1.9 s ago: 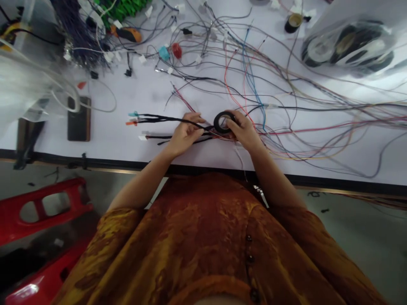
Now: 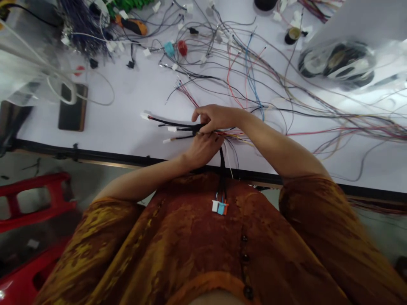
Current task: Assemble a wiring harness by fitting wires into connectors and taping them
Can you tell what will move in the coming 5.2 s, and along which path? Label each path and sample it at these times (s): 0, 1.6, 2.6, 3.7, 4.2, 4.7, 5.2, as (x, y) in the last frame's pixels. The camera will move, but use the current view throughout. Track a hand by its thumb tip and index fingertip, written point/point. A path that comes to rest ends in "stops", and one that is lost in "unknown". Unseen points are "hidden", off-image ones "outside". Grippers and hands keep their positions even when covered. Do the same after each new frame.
black tape roll: (199, 129) hidden (206, 157) stops
left hand: (213, 140)/(217, 142) (209, 124)/(210, 125) (211, 125)/(208, 124) (212, 129)/(209, 129) (207, 133)/(203, 133) (216, 125)/(215, 120) (198, 108)/(200, 115)
right hand: (203, 129)/(196, 123) (195, 161)/(194, 160) (229, 126)/(227, 126) (218, 124)/(213, 114) (224, 122)/(216, 106) unknown

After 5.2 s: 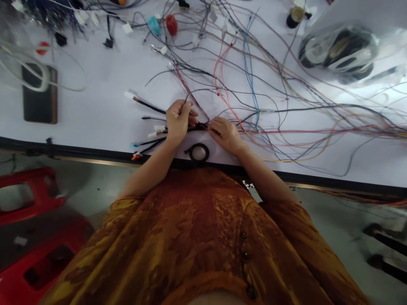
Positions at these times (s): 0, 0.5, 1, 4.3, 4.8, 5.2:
multicoloured wiring harness with black taped branches: (207, 127) (209, 128) (205, 125) (216, 109) (212, 118) (209, 124)
left hand: (190, 99)/(192, 107) (192, 105)/(193, 113) (187, 84)/(187, 92) unknown
right hand: (210, 129)/(209, 135) (232, 108)/(238, 98) (206, 126)/(204, 128) unknown

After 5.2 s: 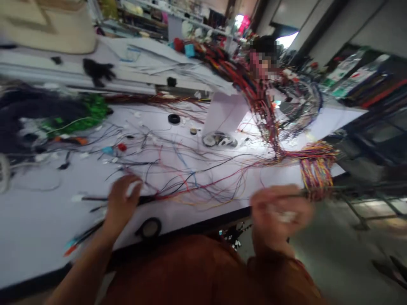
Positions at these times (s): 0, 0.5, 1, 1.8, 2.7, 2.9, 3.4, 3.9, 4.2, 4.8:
multicoloured wiring harness with black taped branches: (156, 197) (156, 197) (156, 197) (156, 196) (147, 199) (147, 199) (154, 197) stops
black tape roll: (151, 228) (151, 228) (151, 228) (151, 228) (151, 228) (151, 228) (151, 228) (130, 188) (122, 203) (126, 203)
red and black lead with white connector: (283, 151) (162, 209) (145, 208) (142, 205) (128, 202) (128, 202) (134, 204) (130, 199) (132, 198) (133, 195)
left hand: (146, 188)/(147, 186) (132, 179)/(140, 190) (40, 218)/(63, 228) (91, 219)/(97, 219) (84, 205)/(86, 211) (92, 206)/(96, 205) (105, 202)/(108, 205) (107, 195)/(111, 199) (109, 189)/(113, 194) (111, 188)/(111, 193)

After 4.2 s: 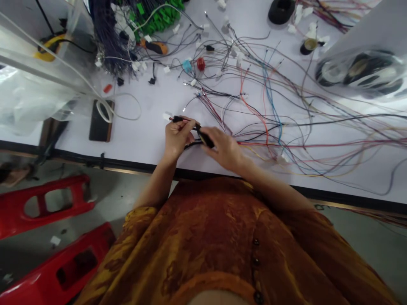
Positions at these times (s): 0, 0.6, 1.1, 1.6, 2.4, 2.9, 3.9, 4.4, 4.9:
black tape roll: (206, 138) (208, 138) (217, 149) (224, 122) (229, 135) (231, 134) (235, 132) (231, 131) (216, 135)
red and black lead with white connector: (213, 136) (217, 133) (225, 138) (222, 134) (220, 127) (227, 148) (224, 131) (237, 149) (226, 129)
left hand: (196, 119)/(197, 125) (200, 118)/(197, 124) (212, 137)/(213, 139) (205, 128)/(201, 131) (215, 114)/(211, 123) (224, 155)/(227, 157) (222, 126)/(218, 129) (233, 146)/(231, 150) (228, 115)/(221, 118)
right hand: (204, 143)/(202, 135) (212, 146)/(209, 134) (205, 135)/(213, 138) (225, 119)/(221, 113) (226, 141)/(224, 126) (217, 135)/(221, 134) (239, 132)/(241, 127) (232, 134)/(231, 129) (221, 157)/(219, 144)

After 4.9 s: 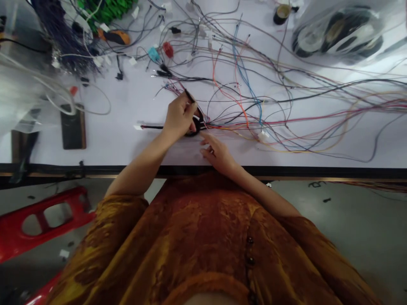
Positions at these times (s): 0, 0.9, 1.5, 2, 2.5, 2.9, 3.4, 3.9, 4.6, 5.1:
multicoloured wiring harness with black taped branches: (210, 127) (213, 128) (211, 129) (213, 130) (217, 131) (219, 132) (215, 131) (214, 133) (217, 131) (209, 130)
black tape roll: (194, 125) (203, 113) (208, 114) (216, 120) (209, 140) (208, 119) (205, 117) (220, 126) (195, 117) (210, 118)
red and black lead with white connector: (202, 117) (195, 121) (196, 123) (201, 120) (206, 123) (215, 132) (205, 129) (204, 129) (226, 126) (197, 130)
left hand: (200, 101)/(196, 106) (199, 121)/(196, 121) (194, 117)/(190, 122) (201, 119)/(198, 120) (208, 118)/(205, 121) (215, 126)/(213, 129) (203, 130)/(202, 134) (203, 127)/(202, 128) (218, 126)/(218, 127) (200, 127)/(200, 133)
right hand: (203, 147)/(199, 134) (211, 112)/(210, 109) (208, 111)/(208, 107) (216, 114)/(212, 112) (208, 144)/(206, 130) (213, 132)/(210, 133) (211, 115)/(209, 108) (218, 131)/(219, 117) (203, 144)/(201, 138) (206, 131)/(207, 125)

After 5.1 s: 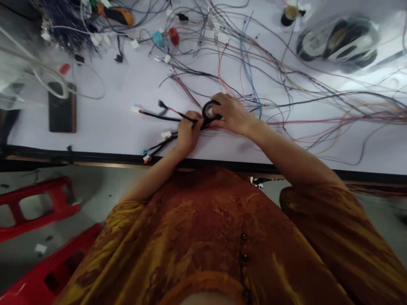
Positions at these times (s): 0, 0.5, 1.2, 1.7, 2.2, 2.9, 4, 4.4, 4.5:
black tape roll: (212, 111) (217, 128) (176, 85) (173, 88) stops
red and black lead with white connector: (198, 122) (204, 122) (197, 121) (200, 119) (202, 115) (205, 119) (209, 127) stops
left hand: (202, 119)/(201, 125) (208, 123)/(207, 126) (197, 118)/(202, 126) (196, 113)/(199, 120) (192, 130)/(192, 130) (194, 125)/(192, 125) (196, 131)/(198, 128) stops
right hand: (208, 124)/(209, 118) (213, 129)/(210, 124) (163, 83)/(176, 82) (206, 123)/(207, 128) (204, 120)/(206, 126) (208, 126)/(208, 128) (238, 131)/(238, 123) (270, 127)/(265, 122) (273, 107)/(271, 98)

